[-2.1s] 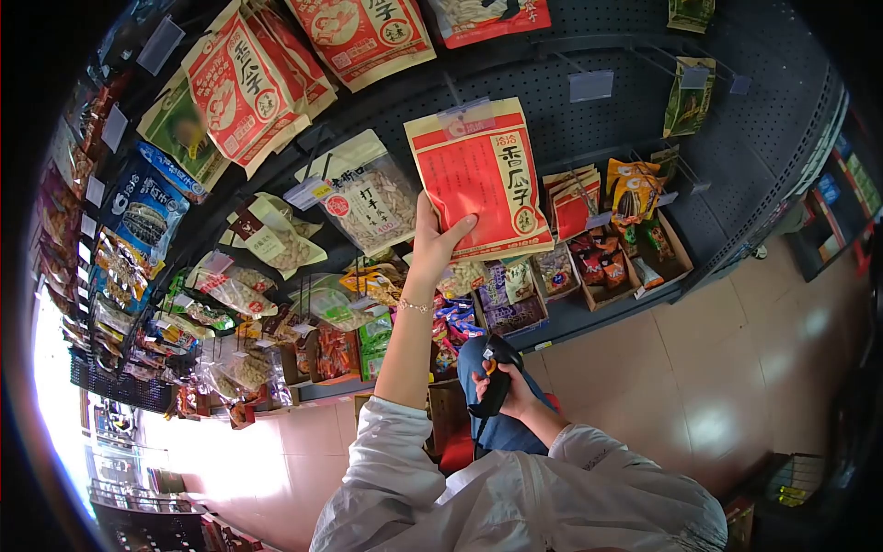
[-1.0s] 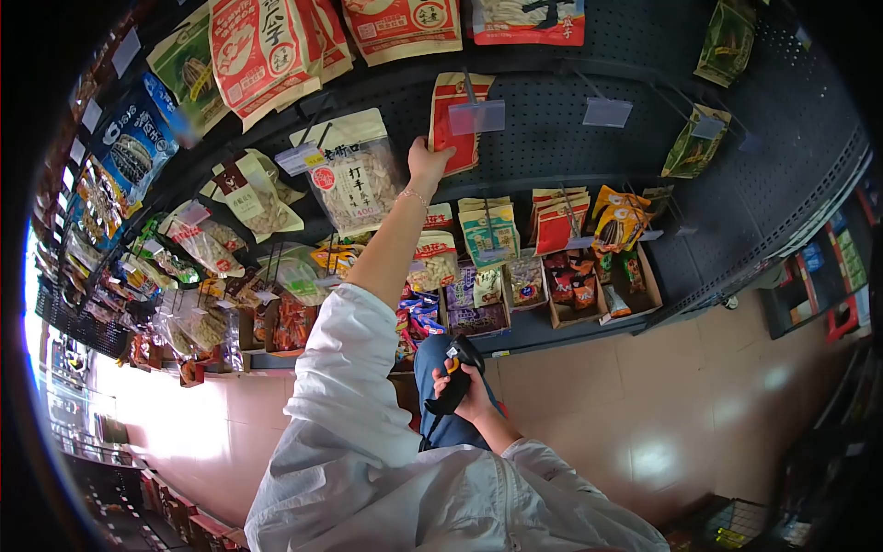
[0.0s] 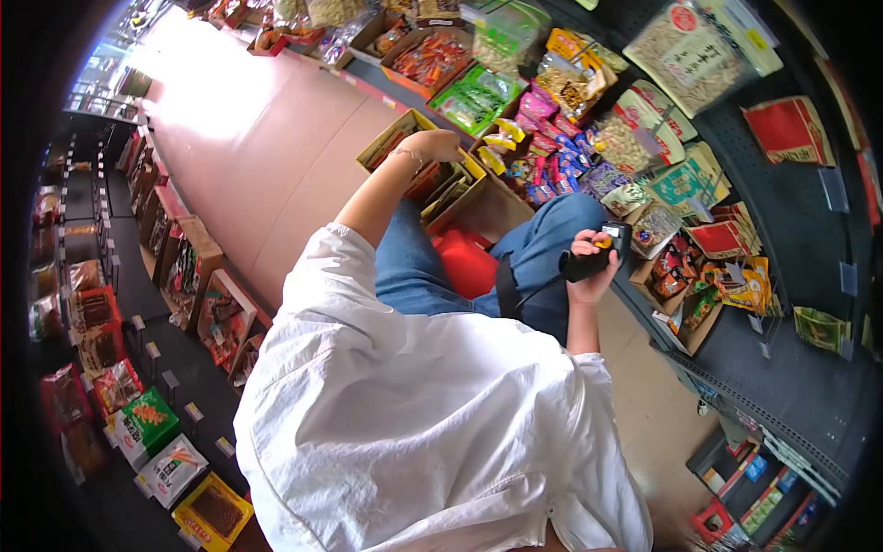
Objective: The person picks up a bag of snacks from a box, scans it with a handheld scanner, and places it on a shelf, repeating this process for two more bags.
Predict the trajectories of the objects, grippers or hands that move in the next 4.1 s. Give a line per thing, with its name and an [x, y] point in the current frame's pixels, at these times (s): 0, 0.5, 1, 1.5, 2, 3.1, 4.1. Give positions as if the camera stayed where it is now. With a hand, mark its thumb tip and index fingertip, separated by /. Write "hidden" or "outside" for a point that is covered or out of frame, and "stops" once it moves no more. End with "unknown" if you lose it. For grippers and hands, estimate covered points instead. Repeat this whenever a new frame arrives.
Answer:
red and tan sunflower seed bag: hidden [399, 152] [399, 152] [399, 152] [399, 152] [403, 146] [443, 112]
black handheld barcode scanner: [597, 251] [591, 248] [588, 246] [584, 242] [584, 230] [581, 216] [586, 223]
left hand: [462, 162]/[452, 158] [373, 196]/[371, 187] [375, 201]/[372, 187] [377, 189]/[372, 176] [391, 162]/[382, 154] [399, 162]/[389, 153] [431, 103]/[433, 99]
right hand: [617, 254]/[609, 238] [611, 246]/[603, 233] [609, 243]/[600, 229] [605, 237]/[596, 223] [603, 226]/[595, 213] [598, 213]/[591, 201] [605, 220]/[596, 208]

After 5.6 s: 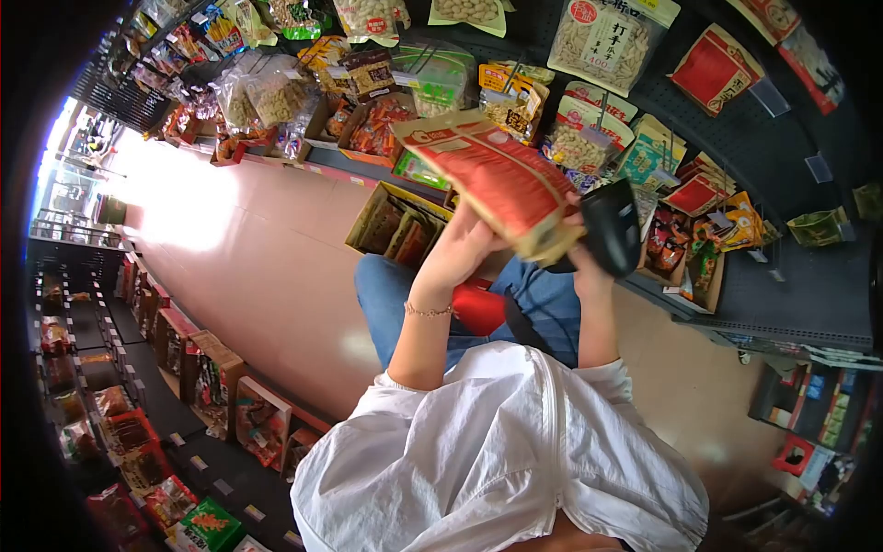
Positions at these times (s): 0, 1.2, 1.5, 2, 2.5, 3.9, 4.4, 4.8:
red and tan sunflower seed bag: [490, 182] [389, 159] [389, 157] [400, 160] [396, 163] [554, 179] [638, 160] [649, 191]
black handheld barcode scanner: [607, 229] [506, 263] [499, 264] [493, 264] [495, 274] [626, 254] [608, 256] [621, 251]
left hand: [479, 205]/[483, 174] [414, 205]/[410, 173] [415, 205]/[412, 172] [405, 200]/[413, 166] [399, 200]/[413, 170] [516, 186]/[520, 170] [624, 139]/[620, 124] [646, 167]/[641, 161]
right hand: [567, 240]/[574, 211] [494, 299]/[491, 275] [490, 297]/[487, 277] [486, 296]/[485, 280] [487, 308]/[486, 285] [595, 282]/[604, 237] [618, 260]/[615, 249] [627, 255]/[624, 245]

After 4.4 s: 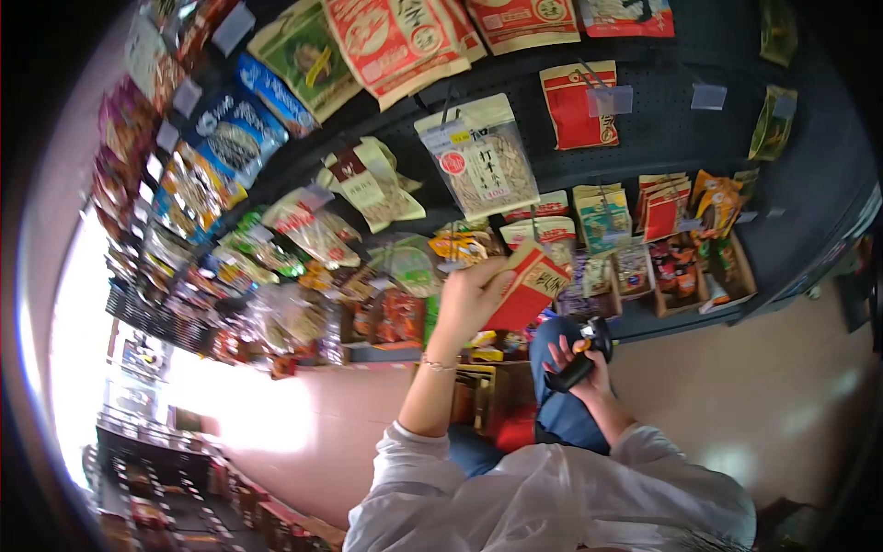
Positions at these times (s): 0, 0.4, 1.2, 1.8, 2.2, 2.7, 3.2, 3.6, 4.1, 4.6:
red and tan sunflower seed bag: [524, 288] [563, 294] [579, 296] [591, 149] [615, 143] [615, 133] [615, 134] [610, 136] [591, 122] [591, 122]
black handheld barcode scanner: [581, 355] [593, 341] [598, 342] [597, 334] [599, 333] [600, 332] [600, 333] [600, 332] [604, 329] [597, 332]
left hand: [506, 279]/[500, 267] [551, 275]/[549, 270] [555, 299]/[556, 291] [569, 127]/[568, 122] [581, 105]/[581, 97] [592, 100]/[589, 91] [599, 108]/[595, 94] [598, 128]/[587, 116] [571, 137]/[561, 140] [534, 318]/[524, 321]
right hand: [591, 352]/[585, 344] [601, 341]/[593, 334] [606, 334]/[587, 320] [604, 331]/[597, 324] stops

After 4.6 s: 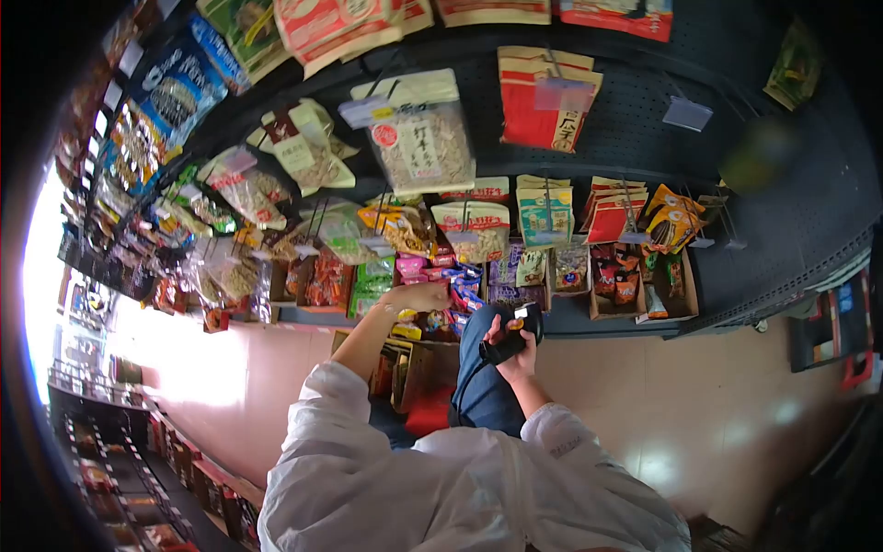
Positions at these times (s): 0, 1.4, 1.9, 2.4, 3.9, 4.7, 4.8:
black handheld barcode scanner: [512, 334] [495, 346] [492, 346] [478, 341] [474, 324] stops
left hand: [448, 307]/[439, 309] [350, 422]/[350, 421] [358, 417]/[354, 421] [392, 388]/[392, 395] [384, 381]/[382, 380] [371, 352]/[368, 356] [372, 353]/[371, 357]
right hand: [524, 331]/[517, 323] [506, 341]/[501, 333] [502, 340]/[495, 331] [487, 334]/[481, 325] [480, 315]/[476, 307] [486, 316]/[480, 307] [487, 316]/[480, 308]

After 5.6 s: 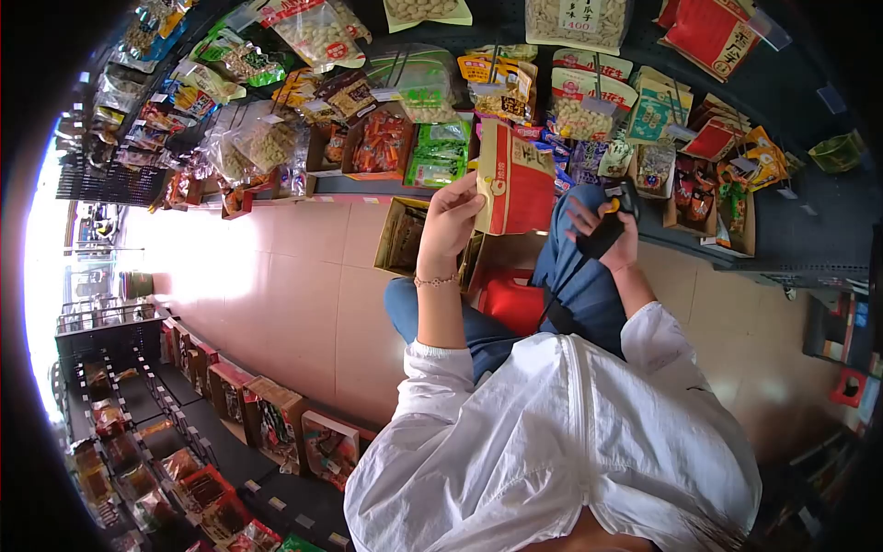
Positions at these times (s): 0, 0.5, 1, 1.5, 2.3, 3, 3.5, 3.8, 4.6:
red and tan sunflower seed bag: [515, 179] [554, 194] [557, 181] [477, 212] [390, 205] [461, 178] [572, 200] [598, 190] [703, 65]
black handheld barcode scanner: [607, 221] [611, 226] [637, 212] [557, 309] [538, 299] [615, 287] [637, 250] [660, 238] [620, 232]
left hand: [485, 200]/[492, 174] [508, 219]/[515, 187] [501, 209]/[552, 206] [425, 242]/[465, 199] [372, 285]/[368, 212] [427, 257]/[456, 183] [561, 233]/[535, 159] [571, 208]/[565, 168] [709, 71]/[702, 54]
right hand: [622, 213]/[607, 208] [623, 223]/[611, 205] [625, 242]/[608, 190] [559, 324]/[537, 280] [529, 344]/[520, 307] [582, 301]/[599, 208] [619, 290]/[599, 229] [651, 268]/[625, 219] [619, 232]/[612, 213]

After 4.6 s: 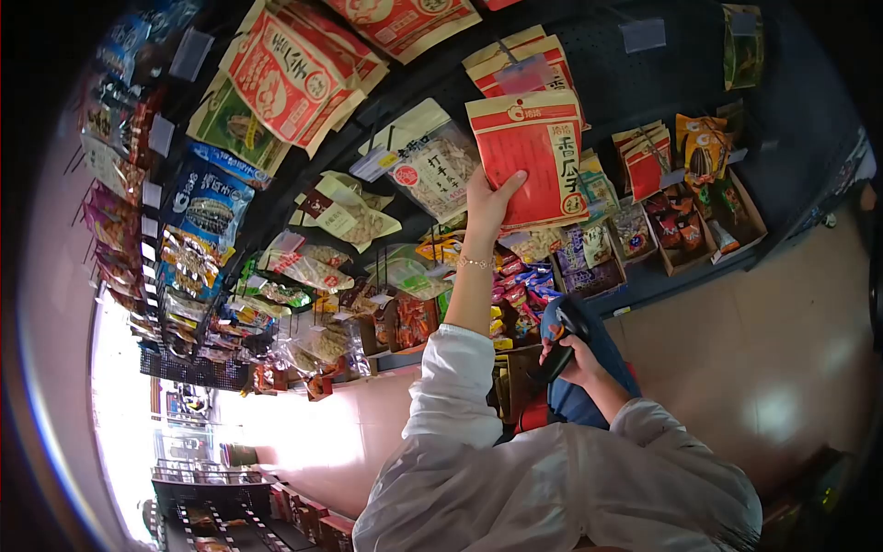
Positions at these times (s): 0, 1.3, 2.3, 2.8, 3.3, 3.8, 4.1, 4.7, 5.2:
red and tan sunflower seed bag: [530, 161] [548, 131] [551, 129] [530, 105] stops
black handheld barcode scanner: [564, 341] [566, 339] [565, 338] [566, 338] [555, 348] [550, 355] [548, 356] [544, 353] [537, 353]
left hand: [522, 174]/[513, 161] [543, 140]/[530, 127] [537, 129]/[531, 121] [542, 163]/[517, 165] [420, 352]/[413, 348] [427, 441]/[421, 440] [433, 434]/[431, 436] [500, 398]/[498, 394] [503, 395]/[501, 395]
right hand: [562, 342]/[552, 328] [563, 341]/[551, 330] [563, 340]/[550, 329] [565, 338]/[553, 327] [561, 339]/[549, 329] [553, 346]/[543, 335] [549, 347]/[540, 338] [544, 345]/[536, 335] [537, 344]/[531, 334]

